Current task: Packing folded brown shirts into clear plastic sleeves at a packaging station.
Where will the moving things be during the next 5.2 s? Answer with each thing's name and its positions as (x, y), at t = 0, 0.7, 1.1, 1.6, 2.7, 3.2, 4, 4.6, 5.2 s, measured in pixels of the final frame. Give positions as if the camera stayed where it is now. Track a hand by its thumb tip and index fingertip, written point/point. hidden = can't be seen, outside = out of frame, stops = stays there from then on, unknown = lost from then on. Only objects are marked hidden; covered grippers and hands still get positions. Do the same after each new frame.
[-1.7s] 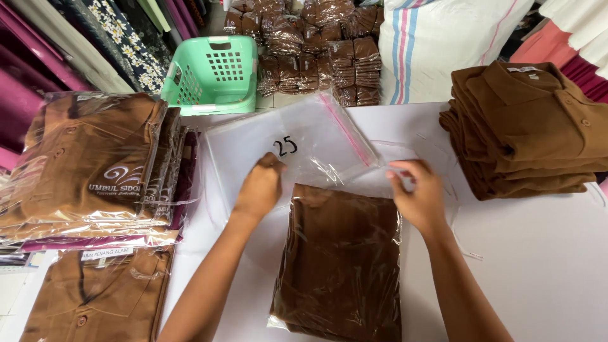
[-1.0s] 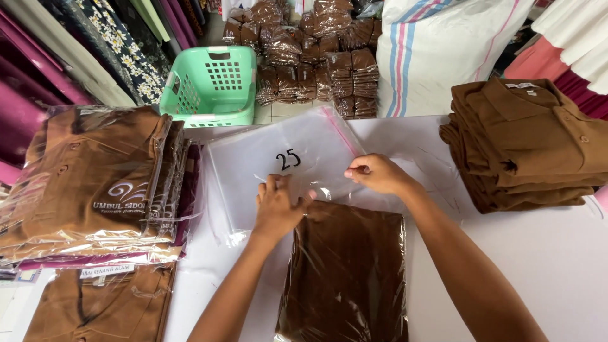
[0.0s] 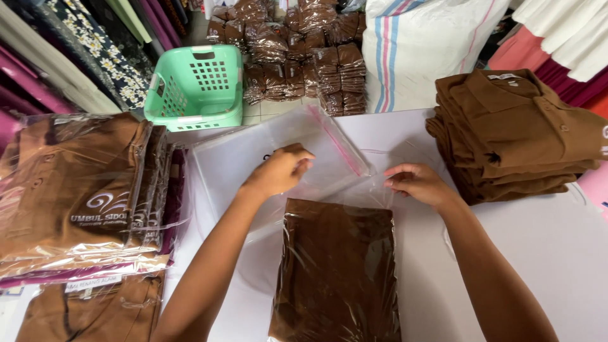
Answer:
left hand: (306, 165)/(311, 162) (301, 176)/(301, 176) (293, 179)/(295, 178) (287, 185)/(289, 183) (264, 215)/(272, 214) (276, 211)/(284, 211) (270, 220)/(269, 227) (334, 255)/(334, 220) (288, 236)/(281, 208)
right hand: (387, 185)/(385, 175) (397, 186)/(396, 177) (398, 186)/(397, 179) (401, 194)/(401, 186) (400, 232)/(394, 232) (400, 233)/(395, 233) (402, 235)/(392, 234) (342, 260)/(337, 227) (339, 260)/(335, 227)

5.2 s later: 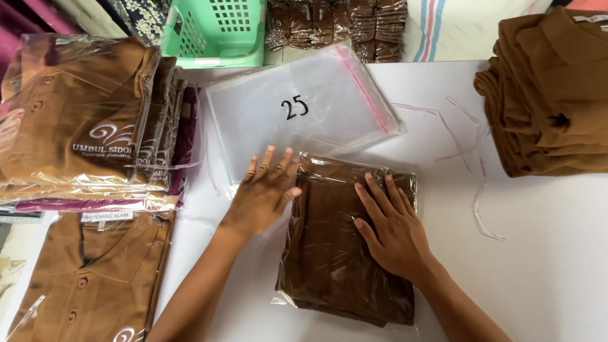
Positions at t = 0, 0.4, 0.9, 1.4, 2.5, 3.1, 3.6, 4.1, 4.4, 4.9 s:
folded brown shirt in clear plastic sleeve: (351, 239) (350, 240) (351, 239) (350, 240) (362, 205) (354, 249) (353, 247) (362, 251) (352, 264) (232, 284)
left hand: (303, 190)/(298, 160) (288, 170)/(286, 170) (262, 158)/(257, 129) (356, 216)/(346, 175) (306, 186)/(293, 157) (287, 254)/(306, 255) (349, 263)/(344, 219) (320, 274)/(293, 239) (298, 299)/(287, 260) outside/(132, 299)
right hand: (355, 220)/(355, 186) (355, 219)/(356, 186) (355, 220)/(356, 186) (363, 221)/(373, 181) (421, 221)/(437, 196) (428, 262)/(400, 264) (359, 269)/(354, 230) (398, 266)/(430, 233) (401, 288)/(431, 240) (295, 303)/(304, 230)

